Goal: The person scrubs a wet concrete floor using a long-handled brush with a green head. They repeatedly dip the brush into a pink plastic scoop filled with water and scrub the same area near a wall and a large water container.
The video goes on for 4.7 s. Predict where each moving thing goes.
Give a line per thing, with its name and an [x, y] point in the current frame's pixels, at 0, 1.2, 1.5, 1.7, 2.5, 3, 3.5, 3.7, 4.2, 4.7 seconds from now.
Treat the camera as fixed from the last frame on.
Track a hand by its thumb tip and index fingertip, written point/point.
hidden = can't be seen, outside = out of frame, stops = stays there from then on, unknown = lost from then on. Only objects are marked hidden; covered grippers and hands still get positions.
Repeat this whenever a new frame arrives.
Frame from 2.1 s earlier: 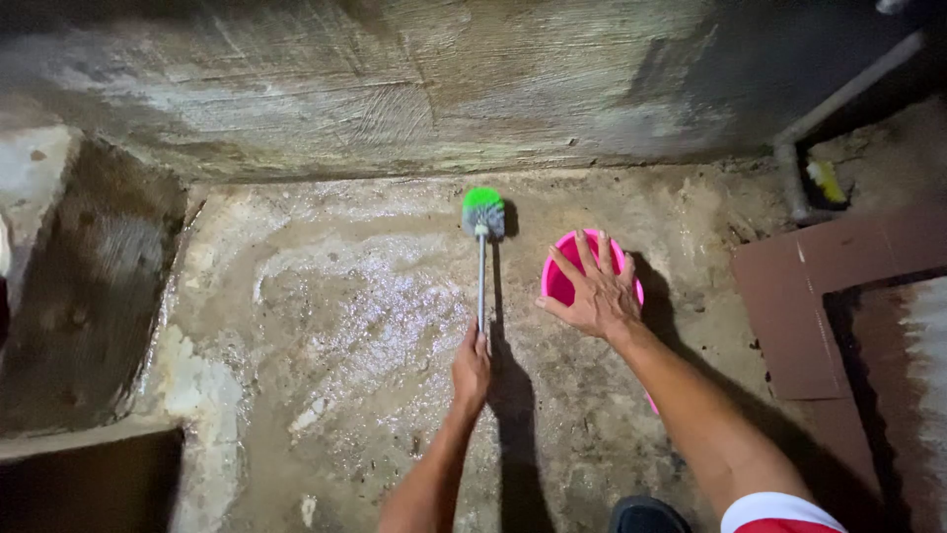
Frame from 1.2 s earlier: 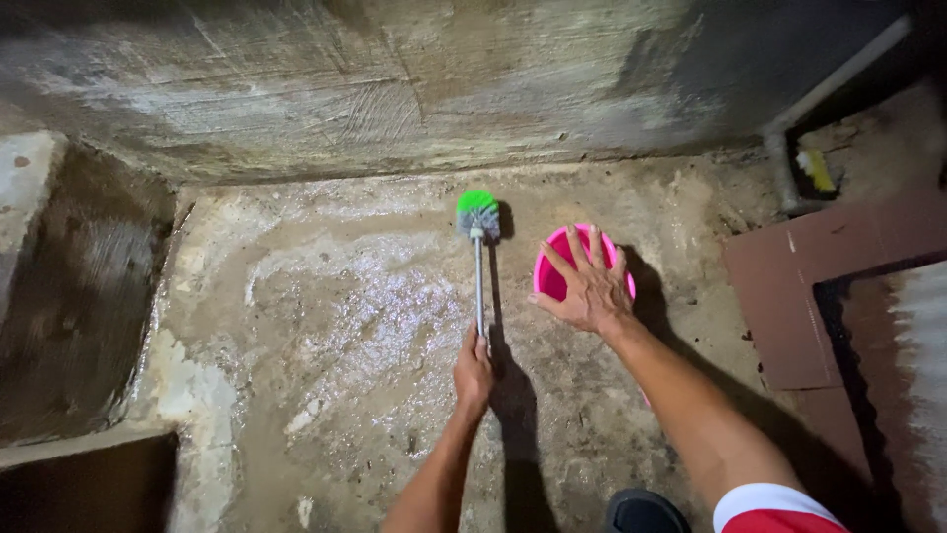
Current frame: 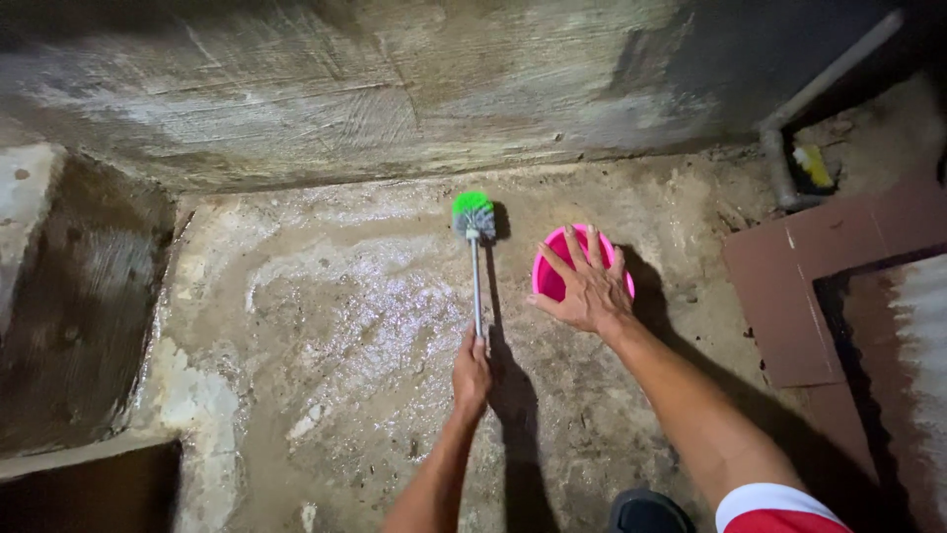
long-handled brush with green head: [475, 259] [479, 256] [477, 251] [480, 268] [471, 236] [477, 253] [480, 273] [476, 236] [478, 257] [477, 270]
pink plastic scoop: [582, 271] [585, 267] [586, 263] stops
left hand: [480, 343]/[476, 322] [482, 340]/[479, 321] [484, 336]/[480, 317] [484, 352]/[478, 332] [478, 314]/[474, 297] [480, 334]/[476, 314] [485, 359]/[477, 339] [479, 317]/[475, 297] [485, 343]/[479, 320] [483, 356]/[476, 336]
right hand: [533, 301]/[540, 245] [538, 296]/[545, 242] [540, 291]/[546, 236] [538, 291]/[546, 236] [541, 286]/[549, 231] stops

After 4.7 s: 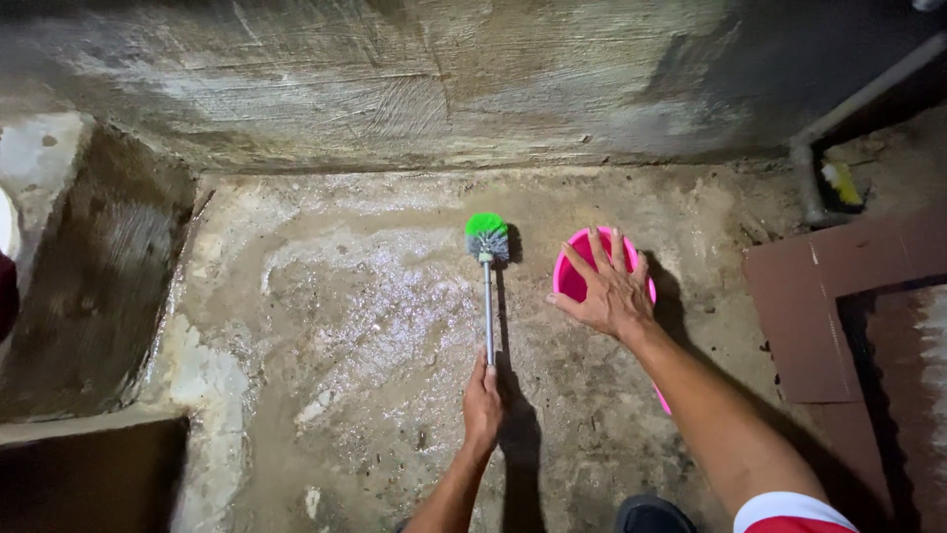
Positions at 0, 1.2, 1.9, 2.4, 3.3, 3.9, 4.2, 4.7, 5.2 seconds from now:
long-handled brush with green head: [487, 280] [490, 269] [499, 266] [492, 252] [468, 243] [441, 256] [444, 286] [445, 257] [445, 241]
pink plastic scoop: [601, 274] [602, 288] [608, 230] [583, 170] [574, 278] [554, 276] [535, 277] stops
left hand: [488, 368]/[481, 347] [492, 357]/[487, 332] [503, 347]/[502, 327] [500, 333]/[496, 315] [462, 318]/[460, 297] [445, 340]/[444, 320] [448, 381]/[443, 358] [447, 340]/[442, 322] [443, 321]/[438, 305]
right hand: [550, 301]/[565, 245] [600, 291]/[653, 256] [614, 274]/[630, 240] [602, 185]/[597, 199] [555, 294]/[606, 247] [507, 300]/[526, 239] [488, 306]/[501, 247] stops

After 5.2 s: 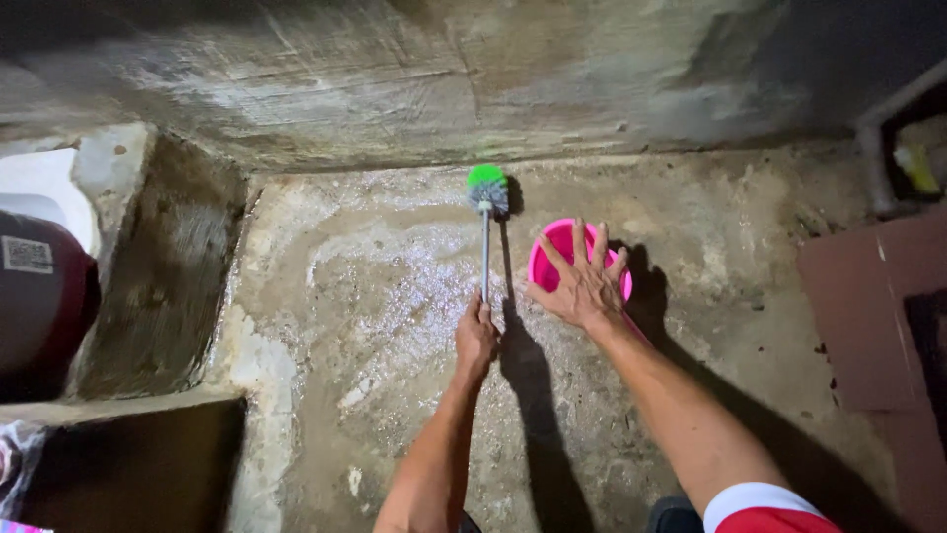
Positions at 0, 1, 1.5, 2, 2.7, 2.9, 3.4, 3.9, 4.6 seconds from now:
long-handled brush with green head: [485, 230] [493, 267] [490, 271] [491, 244] [494, 263] [491, 242] [490, 266] [492, 255] [498, 256]
left hand: [485, 308]/[480, 292] [492, 355]/[487, 338] [492, 352]/[489, 335] [491, 321]/[486, 304] [494, 347]/[489, 329] [491, 321]/[489, 306] [490, 350]/[486, 334] [493, 336]/[490, 316] [499, 338]/[494, 321]

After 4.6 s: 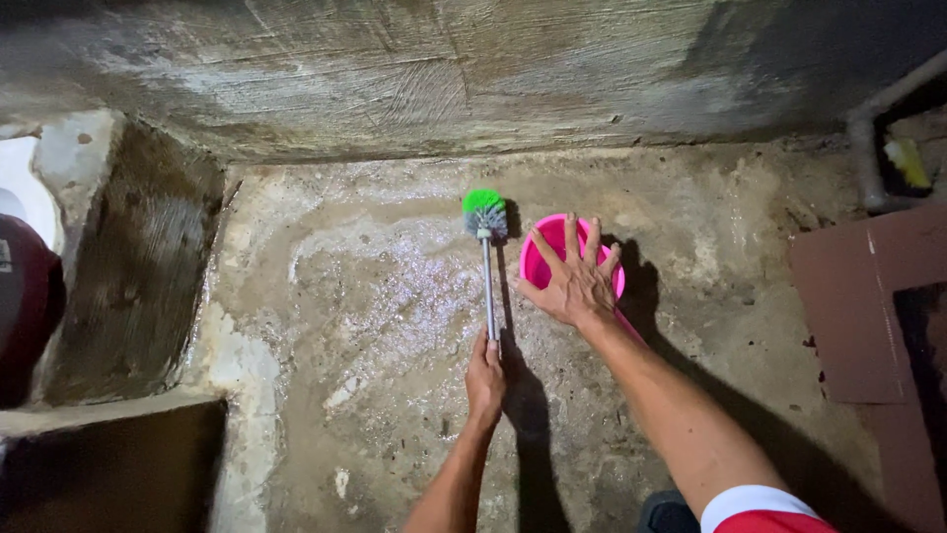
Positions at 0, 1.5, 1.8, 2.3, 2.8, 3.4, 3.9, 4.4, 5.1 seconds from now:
long-handled brush with green head: [487, 256] [468, 210] [470, 259] [462, 250] [458, 217] [450, 212] [450, 209] [458, 231] [458, 225]
left hand: [489, 342]/[484, 324] [470, 287]/[468, 270] [482, 350]/[476, 326] [474, 327]/[467, 309] [469, 297]/[463, 279] [455, 287]/[452, 276] [455, 289]/[451, 272] [470, 311]/[463, 296] [456, 304]/[453, 291]

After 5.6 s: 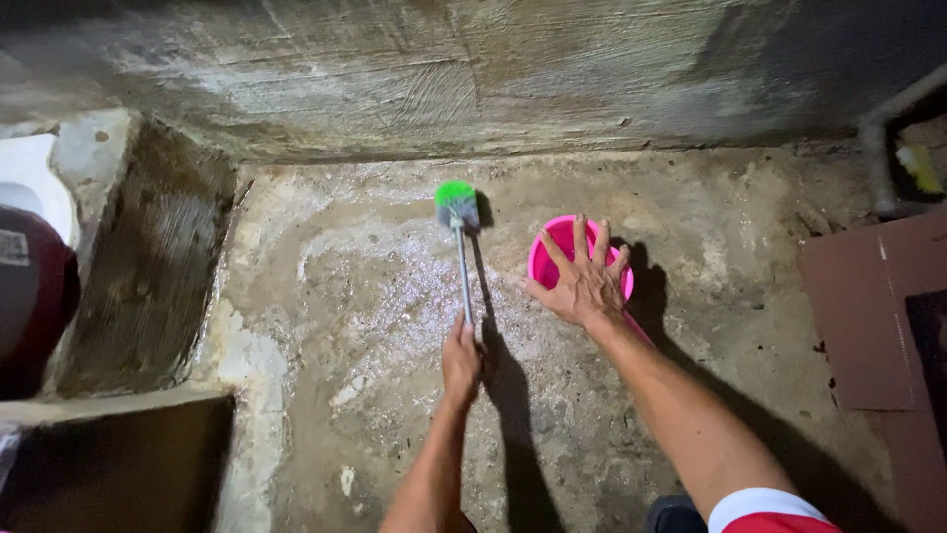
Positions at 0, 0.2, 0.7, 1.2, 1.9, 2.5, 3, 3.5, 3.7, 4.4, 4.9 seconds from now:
long-handled brush with green head: [460, 247] [458, 242] [453, 227] [464, 243] [456, 229] [464, 224] [466, 242] [470, 262] [464, 221] [471, 221] [475, 226]
left hand: [466, 327]/[463, 314] [462, 320]/[459, 309] [456, 303]/[454, 294] [470, 328]/[468, 312] [456, 307]/[454, 294] [470, 305]/[467, 291] [472, 328]/[470, 311] [482, 352]/[479, 333] [470, 302]/[468, 291] [469, 301]/[467, 287] [479, 308]/[477, 293]

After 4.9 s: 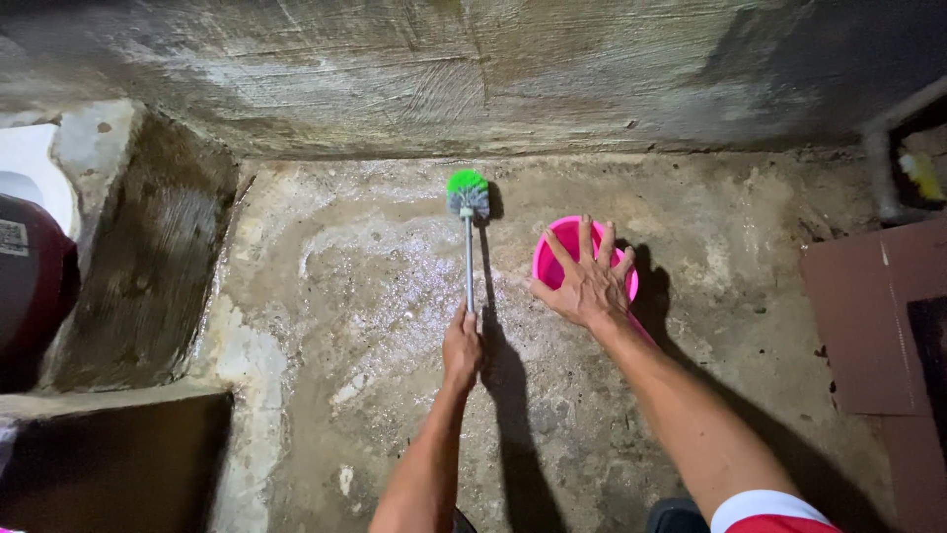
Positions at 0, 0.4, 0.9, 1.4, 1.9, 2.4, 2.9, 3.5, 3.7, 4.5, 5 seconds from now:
long-handled brush with green head: [468, 235] [476, 275] [465, 253] [460, 213] [443, 240] [436, 276] [405, 252] [415, 232] [430, 250] [443, 250] [424, 256]
pink plastic scoop: [583, 265] [586, 264] [582, 271] [552, 266] [541, 270] [517, 258] [518, 249] [512, 239] stops
left hand: [473, 317]/[470, 302] [484, 368]/[480, 349] [453, 330]/[453, 315] [463, 289]/[463, 271] [444, 328]/[446, 309] [441, 365]/[442, 348] [418, 333]/[422, 314] [429, 305]/[428, 287] [445, 330]/[446, 316] [464, 330]/[458, 320] [448, 331]/[445, 317]
right hand: [534, 286]/[548, 235] [537, 285]/[551, 234] [534, 305]/[550, 238] [507, 299]/[530, 232] [503, 304]/[526, 233] [485, 300]/[495, 226] [486, 297]/[485, 225] [485, 292]/[475, 224] [481, 291]/[476, 226] [479, 279]/[474, 224] [468, 283]/[467, 230]

